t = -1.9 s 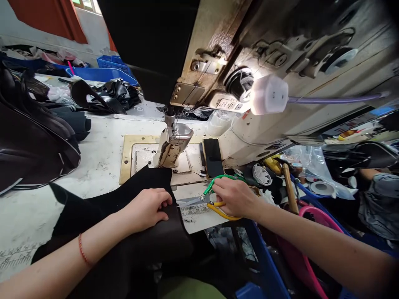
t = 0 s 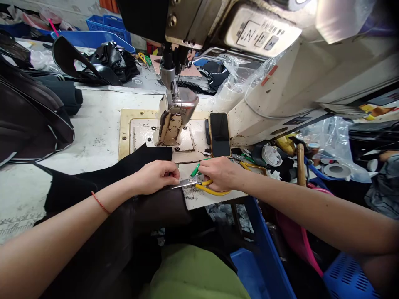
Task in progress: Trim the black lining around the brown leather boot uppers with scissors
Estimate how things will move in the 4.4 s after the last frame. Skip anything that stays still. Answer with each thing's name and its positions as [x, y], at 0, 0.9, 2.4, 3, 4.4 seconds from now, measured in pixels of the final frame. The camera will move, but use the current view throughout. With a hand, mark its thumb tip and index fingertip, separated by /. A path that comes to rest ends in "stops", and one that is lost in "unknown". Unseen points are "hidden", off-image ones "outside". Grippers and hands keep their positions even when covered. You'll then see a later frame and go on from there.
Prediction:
scissors with yellow and green handles: [197, 180] [175, 191] [170, 190] [170, 191] [158, 187]
brown leather boot upper with black lining: [122, 212] [111, 219] [107, 246] [109, 246] [100, 248]
left hand: [179, 181]/[175, 184] [171, 164]/[167, 167] [138, 199]/[138, 205] [136, 198]/[137, 203] [128, 193]/[127, 200]
right hand: [207, 179]/[206, 176] [187, 190]/[184, 184] [186, 188]/[184, 185] [186, 183]/[184, 184] [169, 175]/[167, 178]

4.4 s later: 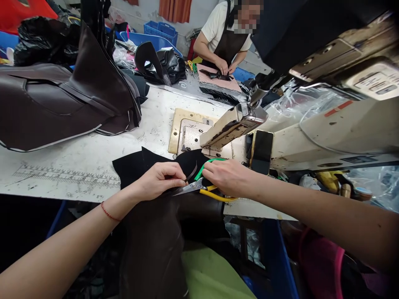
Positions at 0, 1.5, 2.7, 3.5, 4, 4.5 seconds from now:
scissors with yellow and green handles: [199, 184] [173, 188] [197, 167] [179, 244] [184, 257] [184, 265]
brown leather boot upper with black lining: [159, 220] [149, 215] [152, 217] [154, 178] [156, 173] [154, 170]
left hand: [188, 181]/[185, 187] [137, 175]/[128, 174] [129, 206]/[135, 200] [116, 209]/[110, 195] [129, 217]/[130, 212] [136, 230]/[132, 225]
right hand: [213, 176]/[210, 179] [191, 184]/[185, 183] [200, 169]/[205, 175] [183, 247]/[182, 277] [190, 254]/[192, 291] [190, 255]/outside

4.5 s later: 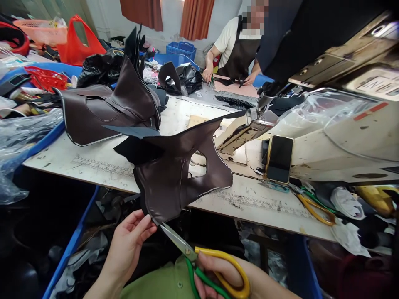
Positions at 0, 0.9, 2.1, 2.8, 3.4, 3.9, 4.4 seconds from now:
scissors with yellow and green handles: [192, 256] [194, 252] [189, 242] [194, 241] [192, 240] [220, 224] [210, 218]
brown leather boot upper with black lining: [170, 168] [175, 163] [176, 158] [177, 162] [173, 169] [174, 168] [171, 169]
left hand: [152, 215]/[148, 212] [161, 216]/[157, 218] [170, 208]/[168, 209] [166, 202]/[164, 202] [164, 211]/[164, 211] [161, 208]/[160, 208] [169, 211]/[170, 209]
right hand: [198, 246]/[201, 297] [202, 243]/[205, 296] [197, 232]/[193, 290] [200, 232]/[200, 285] [199, 230]/[203, 278] [233, 238]/[237, 240] [235, 228]/[225, 223]

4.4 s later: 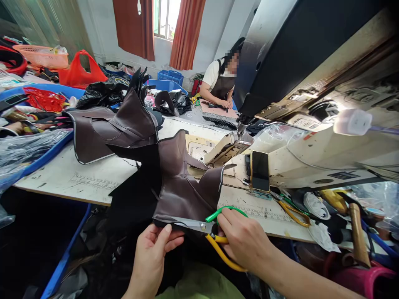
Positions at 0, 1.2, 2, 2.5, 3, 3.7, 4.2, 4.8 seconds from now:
scissors with yellow and green handles: [209, 228] [191, 219] [190, 217] [188, 219] [191, 223] [197, 214] [209, 247] [171, 130]
brown leather boot upper with black lining: [171, 183] [161, 182] [160, 180] [160, 181] [160, 182] [160, 185] [164, 184] [157, 176]
left hand: [173, 222]/[173, 222] [163, 223]/[167, 222] [159, 221]/[162, 223] [161, 221]/[161, 224] [156, 221]/[156, 222] [149, 224]/[149, 223] [178, 233]/[172, 234] [184, 215]/[185, 196]
right hand: [232, 235]/[222, 231] [207, 221]/[204, 220] [205, 214]/[203, 217] [204, 216]/[202, 220] [206, 222]/[204, 224] [204, 220]/[207, 223] [223, 251]/[220, 251] [183, 145]/[181, 136]

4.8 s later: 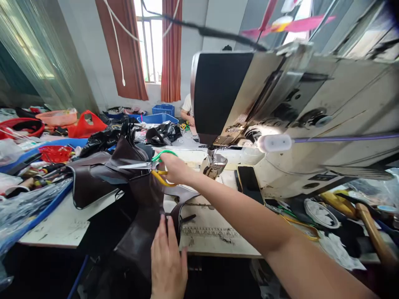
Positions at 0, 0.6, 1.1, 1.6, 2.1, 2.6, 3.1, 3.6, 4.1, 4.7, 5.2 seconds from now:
scissors with yellow and green handles: [153, 167] [212, 222] [234, 227] outside [242, 294] [239, 286] [228, 279] [222, 275] [214, 270] [214, 270] [208, 268]
brown leather boot upper with black lining: [143, 212] [169, 231] [167, 227] [171, 222] [171, 221] [170, 223] [167, 224] [165, 227] [166, 225] [168, 227] [167, 230]
left hand: [175, 249]/[172, 228] [133, 242]/[143, 255] [198, 253]/[200, 244] [201, 241]/[198, 246] [201, 248]/[201, 251] [195, 259]/[206, 253] [193, 262]/[205, 256] [192, 266]/[203, 267] [192, 268]/[203, 274] [180, 255]/[181, 255] [179, 266]/[184, 269]
right hand: [166, 177]/[163, 170] [217, 231]/[217, 227] [224, 235]/[227, 232] [240, 287]/outside [245, 279]/outside [245, 274]/outside [236, 270]/outside [226, 265]/outside [219, 260]/outside [215, 267]/outside [207, 263]/outside

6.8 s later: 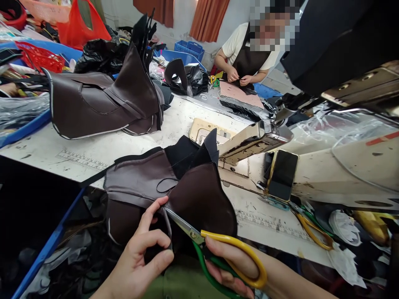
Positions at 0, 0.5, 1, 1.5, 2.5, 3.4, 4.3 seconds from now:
scissors with yellow and green handles: [198, 238] [203, 245] [196, 231] [189, 217] [190, 235] [188, 237] [186, 231]
brown leather boot upper with black lining: [165, 189] [164, 186] [181, 184] [166, 189] [166, 189] [165, 189] [168, 188]
left hand: [169, 244]/[166, 257] [151, 216]/[147, 212] [179, 212]/[184, 213] [150, 209]/[162, 204] [152, 210]/[157, 208] [155, 211]/[158, 206] [152, 208]/[159, 204]
right hand: [201, 235]/[220, 280] [212, 241]/[219, 293] unknown

